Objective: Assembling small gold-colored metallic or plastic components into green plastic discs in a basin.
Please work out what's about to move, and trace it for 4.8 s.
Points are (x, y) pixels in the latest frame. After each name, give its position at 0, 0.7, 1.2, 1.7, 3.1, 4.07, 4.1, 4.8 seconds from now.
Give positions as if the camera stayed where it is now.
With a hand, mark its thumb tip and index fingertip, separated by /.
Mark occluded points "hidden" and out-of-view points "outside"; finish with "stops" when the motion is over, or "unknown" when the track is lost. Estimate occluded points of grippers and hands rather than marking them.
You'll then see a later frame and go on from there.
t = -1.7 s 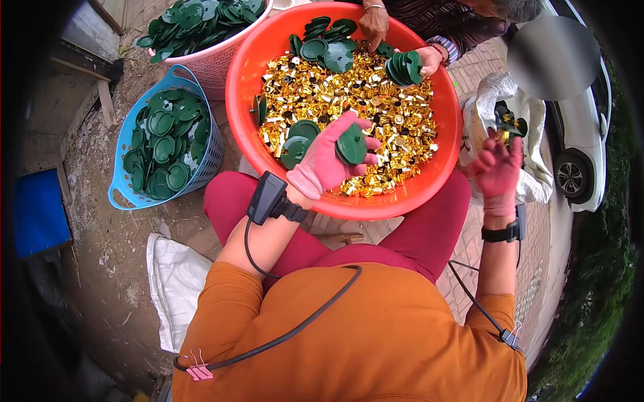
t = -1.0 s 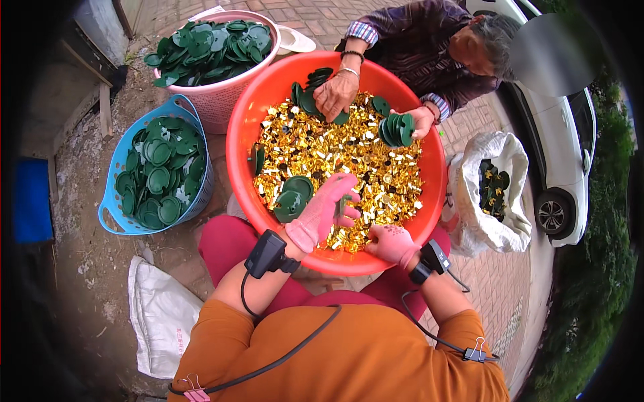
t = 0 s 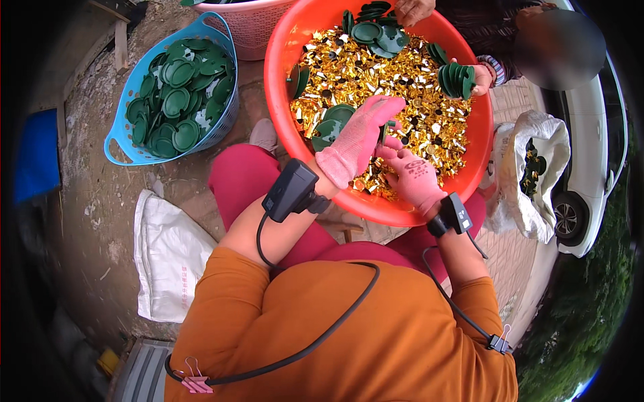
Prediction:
small stack of green plastic discs: (383, 133) (388, 138) (393, 143) (392, 142) (383, 144) (375, 117) (379, 118) (389, 124)
small gold cap: hidden (403, 160) (413, 139) (405, 136) hidden hidden hidden hidden
left hand: (394, 102)/(397, 104) (401, 107)/(401, 113) (400, 110)/(410, 129) (398, 107)/(411, 136) (393, 106)/(416, 146) (378, 76)/(386, 89) (379, 76)/(388, 89) (391, 85)/(393, 102)
right hand: (389, 172)/(390, 163) (408, 160)/(410, 162) (414, 149)/(413, 123) (406, 154)/(407, 125) (417, 147)/(396, 126) (515, 168)/(504, 157) (489, 166)/(480, 157) (390, 171)/(395, 169)

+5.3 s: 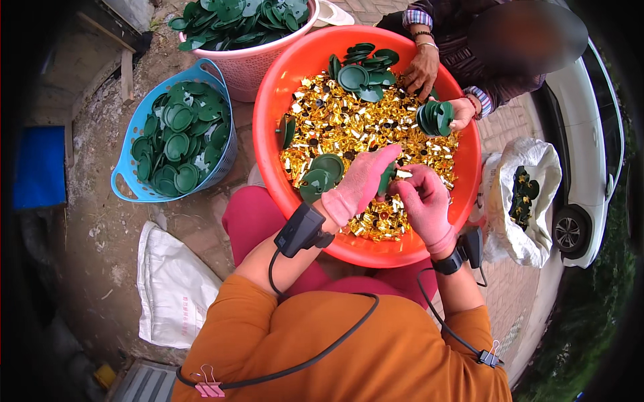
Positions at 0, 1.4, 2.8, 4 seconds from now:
thick stack of green plastic discs: (435, 118) (435, 118) (427, 118) (388, 201)
left hand: (394, 151)/(398, 171) (384, 175)/(378, 169) (413, 108)/(427, 111) (385, 176)/(407, 185)
right hand: (402, 184)/(407, 189) (374, 185)/(379, 182) (426, 137)/(440, 102) (376, 229)/(406, 170)

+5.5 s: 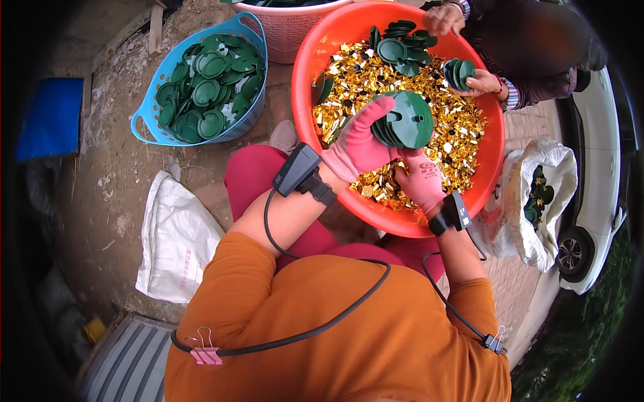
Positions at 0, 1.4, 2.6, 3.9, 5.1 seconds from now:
thick stack of green plastic discs: (402, 121) (414, 147) (406, 131) (401, 124) (407, 152)
small gold cap: hidden (439, 149) (492, 180) hidden hidden
left hand: (379, 98)/(410, 96) (419, 131)/(427, 126) (423, 138)/(419, 113) (418, 118)/(407, 103) (414, 125)/(419, 133)
right hand: (400, 167)/(403, 151) (442, 155)/(441, 138) (503, 172)/(490, 177) (376, 195)/(368, 181) (432, 161)/(432, 139)

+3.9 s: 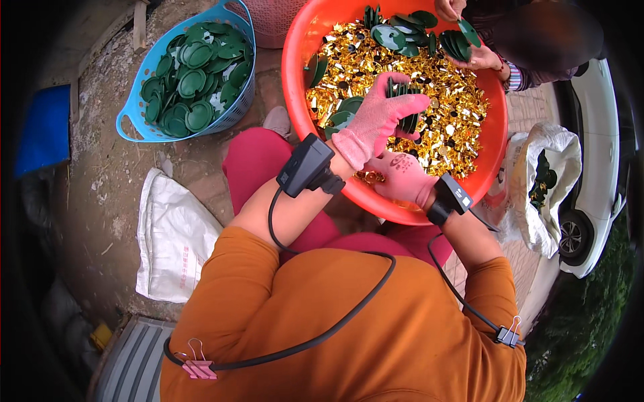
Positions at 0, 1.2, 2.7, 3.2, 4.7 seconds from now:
thick stack of green plastic discs: (404, 107) (412, 137) (421, 137) (396, 114) (410, 143)
left hand: (423, 100)/(411, 84) (419, 108)/(425, 116) (432, 116)/(429, 112) (405, 89)/(409, 94) (418, 114)/(430, 126)
right hand: (378, 181)/(369, 167) (439, 146)/(439, 123) (449, 141)/(447, 136) (410, 167)/(407, 153) (425, 157)/(432, 131)

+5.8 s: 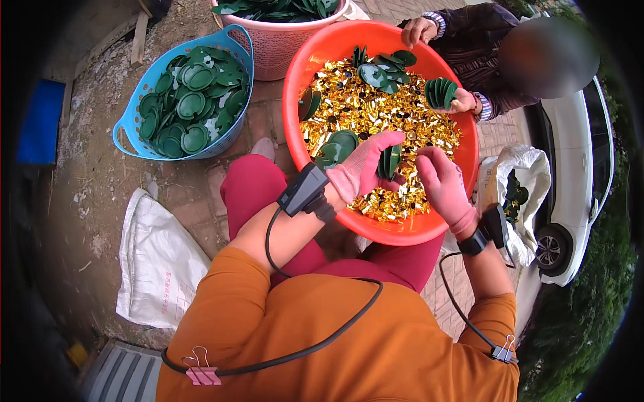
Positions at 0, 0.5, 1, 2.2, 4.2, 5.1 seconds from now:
thick stack of green plastic discs: (389, 162) (384, 164) (389, 164) (393, 167) (384, 177) (378, 157)
left hand: (399, 134)/(404, 146) (393, 136)/(399, 150) (395, 137)/(404, 145) (407, 140)/(405, 144) (400, 146)/(394, 153) (391, 134)/(386, 138)
right hand: (416, 161)/(416, 155) (398, 171)/(399, 160) (467, 169)/(458, 174) (420, 185)/(416, 171) (400, 168)/(397, 175) (400, 177)/(403, 170)

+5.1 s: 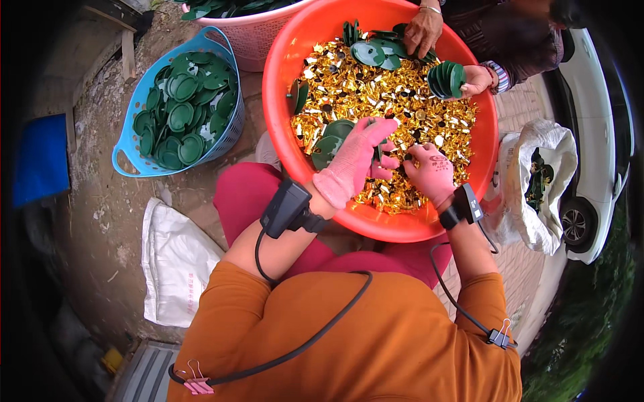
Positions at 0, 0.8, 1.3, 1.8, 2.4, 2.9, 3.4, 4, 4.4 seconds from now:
thick stack of green plastic discs: (378, 149) (392, 164) (386, 178) (386, 166) (379, 149) (373, 135) (367, 136) (396, 148) (394, 152)
small gold cap: hidden (416, 156) (397, 163) (407, 159) hidden hidden hidden hidden hidden
left hand: (389, 122)/(387, 125) (395, 127)/(412, 151) (398, 144)/(401, 150) (396, 128)/(406, 157) (393, 143)/(392, 135) (376, 95)/(379, 107) (370, 99)/(377, 111) (404, 117)/(410, 130) (401, 123)/(407, 124)
right hand: (410, 163)/(413, 154) (413, 167)/(418, 142) (392, 172)/(395, 152) (409, 166)/(411, 145) (390, 147)/(386, 153) (476, 158)/(468, 150) (386, 145)/(393, 140) (424, 155)/(422, 132) (417, 155)/(412, 136)

